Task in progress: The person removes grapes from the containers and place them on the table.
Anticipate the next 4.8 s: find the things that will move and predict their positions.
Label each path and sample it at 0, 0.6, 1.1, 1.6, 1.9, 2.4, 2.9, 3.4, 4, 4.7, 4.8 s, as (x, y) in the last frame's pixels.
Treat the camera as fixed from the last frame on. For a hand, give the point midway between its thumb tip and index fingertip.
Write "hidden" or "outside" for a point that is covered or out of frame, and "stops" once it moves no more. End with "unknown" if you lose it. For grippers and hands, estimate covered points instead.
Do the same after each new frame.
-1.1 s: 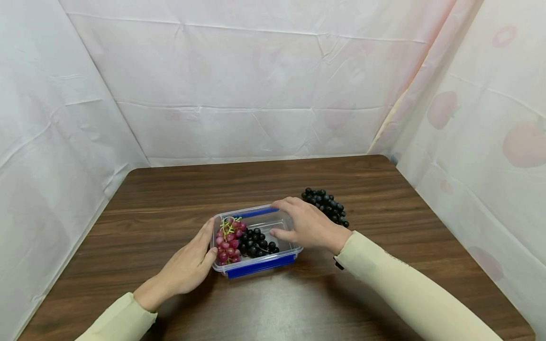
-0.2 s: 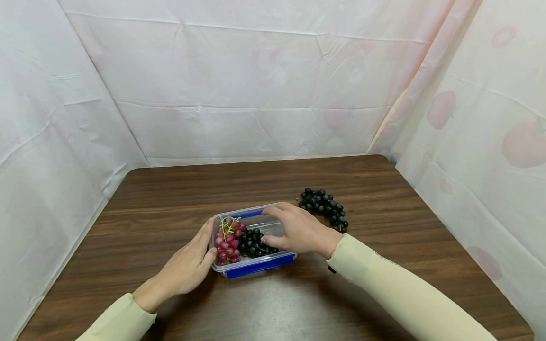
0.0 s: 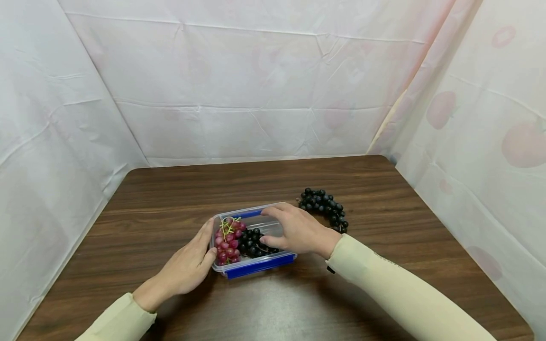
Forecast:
right hand: (259, 227) (255, 231) (253, 232) (251, 233) (249, 234) (247, 236) stops

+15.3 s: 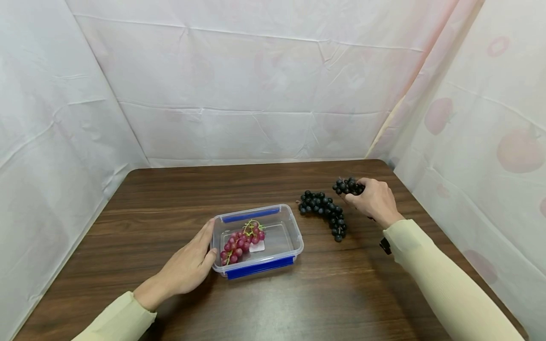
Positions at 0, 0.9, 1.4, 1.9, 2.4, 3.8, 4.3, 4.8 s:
bunch of black grapes: (357, 189) (358, 194) (357, 198) (357, 201) (355, 203) (357, 208) stops
right hand: (354, 189) (356, 194) (356, 196) (357, 199) (355, 202) (354, 206) (355, 205) (355, 200)

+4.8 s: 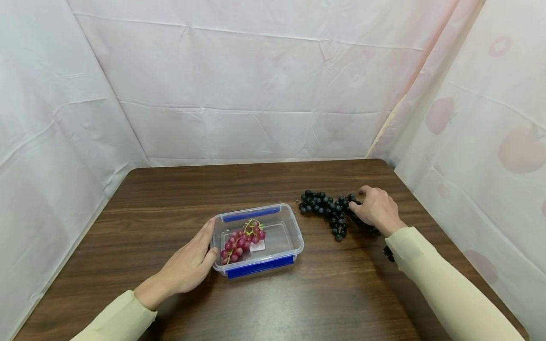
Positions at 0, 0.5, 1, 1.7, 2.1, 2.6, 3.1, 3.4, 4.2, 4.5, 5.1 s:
right hand: (355, 199) (349, 193) (336, 196) (324, 204) (319, 205) (310, 207) (302, 210) (298, 211) (283, 215) (277, 218) (267, 223)

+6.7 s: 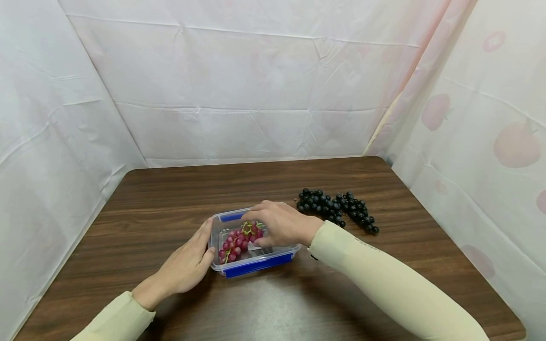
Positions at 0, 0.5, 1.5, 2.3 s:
right hand: (245, 235) (241, 240) (237, 243) (233, 244)

